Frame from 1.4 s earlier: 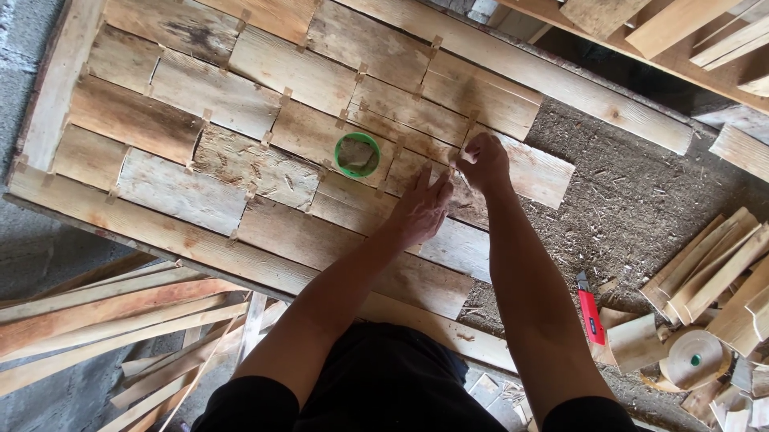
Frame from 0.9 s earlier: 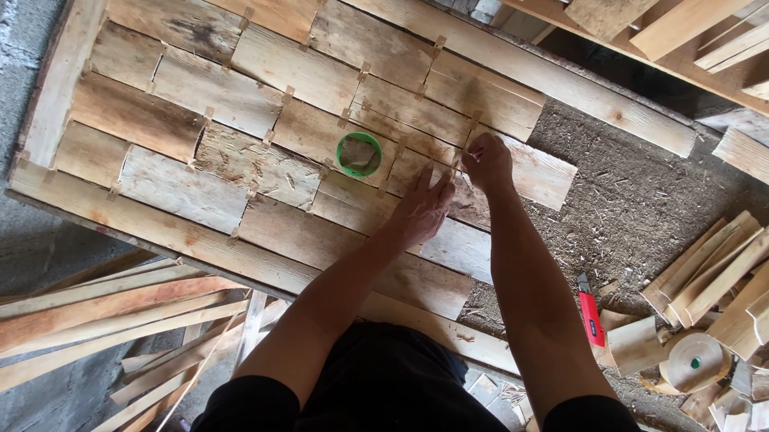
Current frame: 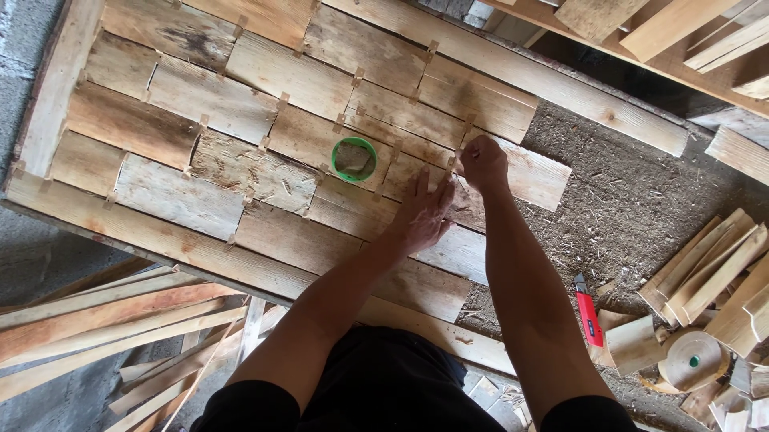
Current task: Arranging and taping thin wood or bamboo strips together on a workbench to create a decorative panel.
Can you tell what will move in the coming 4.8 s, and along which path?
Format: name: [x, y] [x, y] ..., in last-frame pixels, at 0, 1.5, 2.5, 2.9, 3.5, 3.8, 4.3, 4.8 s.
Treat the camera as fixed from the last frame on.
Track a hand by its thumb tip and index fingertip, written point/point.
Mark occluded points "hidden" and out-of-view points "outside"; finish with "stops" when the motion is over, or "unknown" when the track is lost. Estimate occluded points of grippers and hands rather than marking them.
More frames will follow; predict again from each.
small brown paper tape piece: [453, 163] hidden [462, 177] stops
left hand: [453, 224]/[451, 180] [453, 220]/[444, 177] [308, 285]/[306, 283] [303, 325]/[303, 322] [338, 365]/[334, 362] [340, 370]/[335, 369] [345, 345]/[343, 342] [364, 364]/[352, 353]
right hand: [456, 153]/[468, 154] [454, 175]/[467, 152] [517, 210]/[520, 199] [549, 318]/[551, 309] [548, 347]/[551, 338] [576, 350]/[580, 341] [629, 372]/[634, 367] [622, 317]/[622, 308]

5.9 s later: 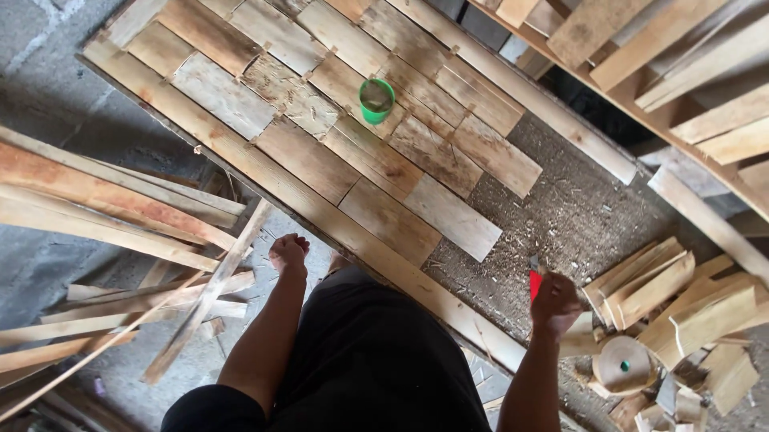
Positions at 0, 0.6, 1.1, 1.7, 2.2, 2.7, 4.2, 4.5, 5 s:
brown paper tape strip: hidden hidden [455, 206] [368, 142] [352, 111] [353, 99] [380, 107] [386, 104] [371, 93]
left hand: [293, 234]/[296, 235] [288, 223]/[289, 229] [309, 195]/[291, 189] [359, 138]/[345, 123] [339, 106]/[337, 100] [337, 99]/[338, 93] [374, 96]/[349, 94] [375, 96]/[348, 94] [362, 94]/[351, 73]
right hand: [550, 274]/[552, 274] [517, 260]/[518, 258] [467, 212]/[467, 210] [377, 136]/[380, 127] [377, 101]/[361, 110] [366, 109]/[370, 107] [383, 97]/[394, 98] [390, 98]/[401, 98] [382, 91]/[391, 82]

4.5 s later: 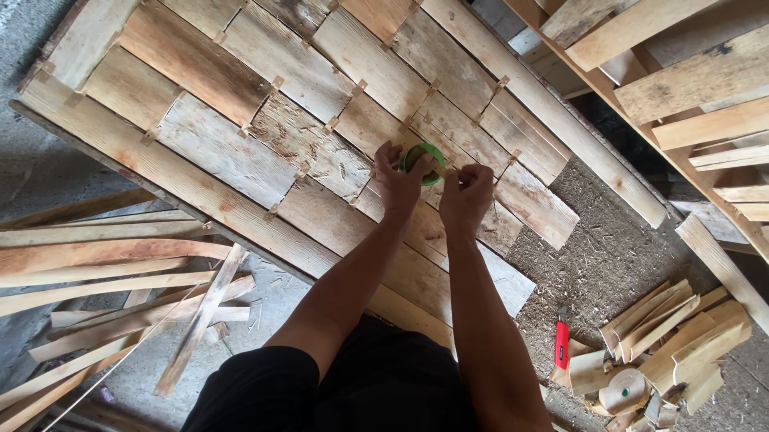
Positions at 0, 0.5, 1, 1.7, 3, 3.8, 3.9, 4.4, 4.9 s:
brown paper tape strip: [442, 170] [433, 169] [426, 167] [430, 170] [437, 247] [450, 284] [455, 286] [475, 248] [469, 235]
left hand: [428, 156]/[389, 142] [421, 169]/[408, 141] [416, 167]/[403, 143] [416, 171]/[403, 143] [427, 248]/[413, 225] [446, 285]/[433, 264] [448, 288]/[436, 267] [469, 283]/[469, 264] [466, 277]/[467, 253]
right hand: [451, 169]/[464, 170] [445, 166]/[457, 156] [433, 161]/[451, 153] [440, 157]/[441, 156] [453, 245]/[450, 244] [462, 283]/[460, 283] [471, 281]/[468, 282] [480, 237]/[483, 235] [471, 226]/[477, 225]

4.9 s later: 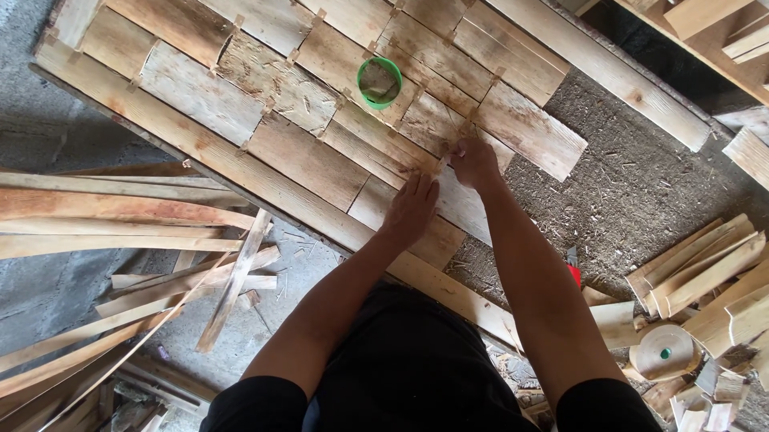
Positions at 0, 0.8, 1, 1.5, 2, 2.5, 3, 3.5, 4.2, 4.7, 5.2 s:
green plastic cup with sponge: [379, 83] [379, 83] [379, 83] [379, 83] [379, 83] [371, 78] [387, 120] [388, 149] [397, 147] stops
right hand: [448, 158]/[455, 158] [448, 158]/[452, 156] [446, 156]/[454, 152] [453, 146]/[461, 146] [438, 144]/[450, 132] [367, 110]/[366, 38] [380, 142]/[387, 81] [378, 180]/[391, 118] [449, 150]/[459, 148] [451, 151]/[460, 149] [442, 160]/[457, 150]

